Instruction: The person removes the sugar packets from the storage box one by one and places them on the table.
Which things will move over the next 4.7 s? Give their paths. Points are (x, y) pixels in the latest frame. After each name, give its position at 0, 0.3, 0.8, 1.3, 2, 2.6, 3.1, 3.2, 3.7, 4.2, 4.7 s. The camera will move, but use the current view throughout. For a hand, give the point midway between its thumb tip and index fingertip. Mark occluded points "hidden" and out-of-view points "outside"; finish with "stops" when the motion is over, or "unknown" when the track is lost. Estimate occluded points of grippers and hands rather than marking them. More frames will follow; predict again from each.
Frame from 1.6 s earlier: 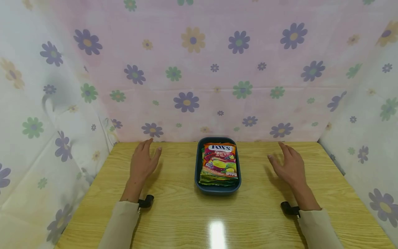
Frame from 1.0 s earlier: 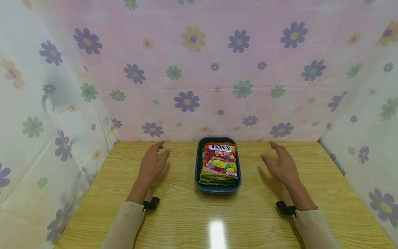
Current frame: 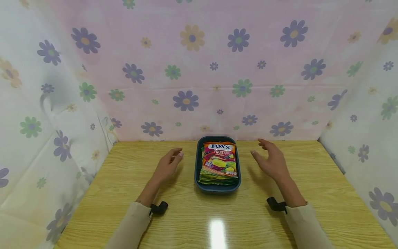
left hand: (178, 151) (182, 153) (188, 155) (191, 156) (193, 159) stops
right hand: (251, 145) (249, 145) (242, 143) (236, 142) (225, 144) (221, 149) (219, 150) (219, 150) (219, 148) stops

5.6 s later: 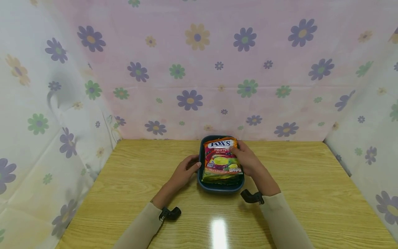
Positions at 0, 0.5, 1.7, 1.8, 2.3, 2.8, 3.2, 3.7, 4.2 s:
red Fox's Fruits candy packet: (222, 156) (232, 151) (251, 147) (253, 147) (259, 146) (261, 148) (260, 150) stops
right hand: (227, 143) (238, 140) (256, 140) (257, 140) (265, 140) (268, 142) (267, 144) stops

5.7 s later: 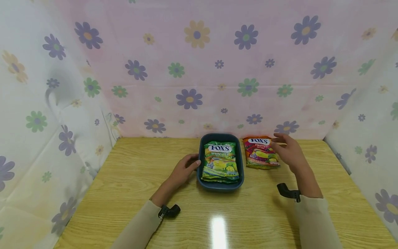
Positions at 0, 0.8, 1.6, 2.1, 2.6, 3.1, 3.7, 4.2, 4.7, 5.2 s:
right hand: (268, 138) (250, 138) (229, 147) (222, 149) (222, 149) (222, 150) (222, 154) (224, 150) (218, 151) (222, 152)

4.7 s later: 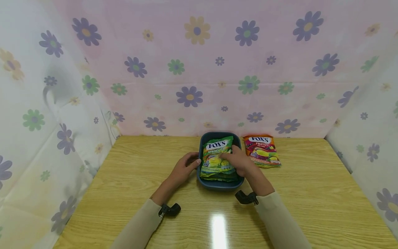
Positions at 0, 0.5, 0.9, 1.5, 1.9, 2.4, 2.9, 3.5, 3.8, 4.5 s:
green Fox's Spring Tea candy packet: (218, 156) (218, 154) (221, 151) (222, 148) (226, 147) (230, 145) (237, 142) (254, 138) (260, 137) (276, 138)
right hand: (219, 150) (222, 150) (222, 148) (225, 145) (230, 143) (238, 141) (244, 140) (260, 135) (268, 134) (283, 135)

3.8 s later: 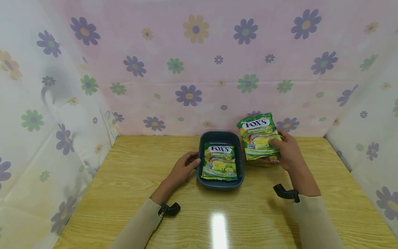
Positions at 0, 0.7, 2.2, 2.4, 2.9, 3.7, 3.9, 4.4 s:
green Fox's Spring Tea candy packet: (259, 136) (276, 136) (296, 143) (296, 144) (296, 148) stops
right hand: (267, 133) (282, 133) (303, 141) (304, 143) (304, 147) (304, 150) stops

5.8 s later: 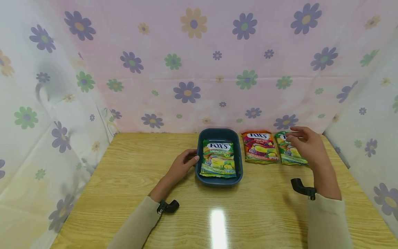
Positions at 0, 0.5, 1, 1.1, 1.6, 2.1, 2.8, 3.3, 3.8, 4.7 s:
right hand: (285, 131) (269, 132) (250, 137) (247, 139) (234, 145) (225, 151) (220, 154) (221, 153) (220, 154) (221, 151)

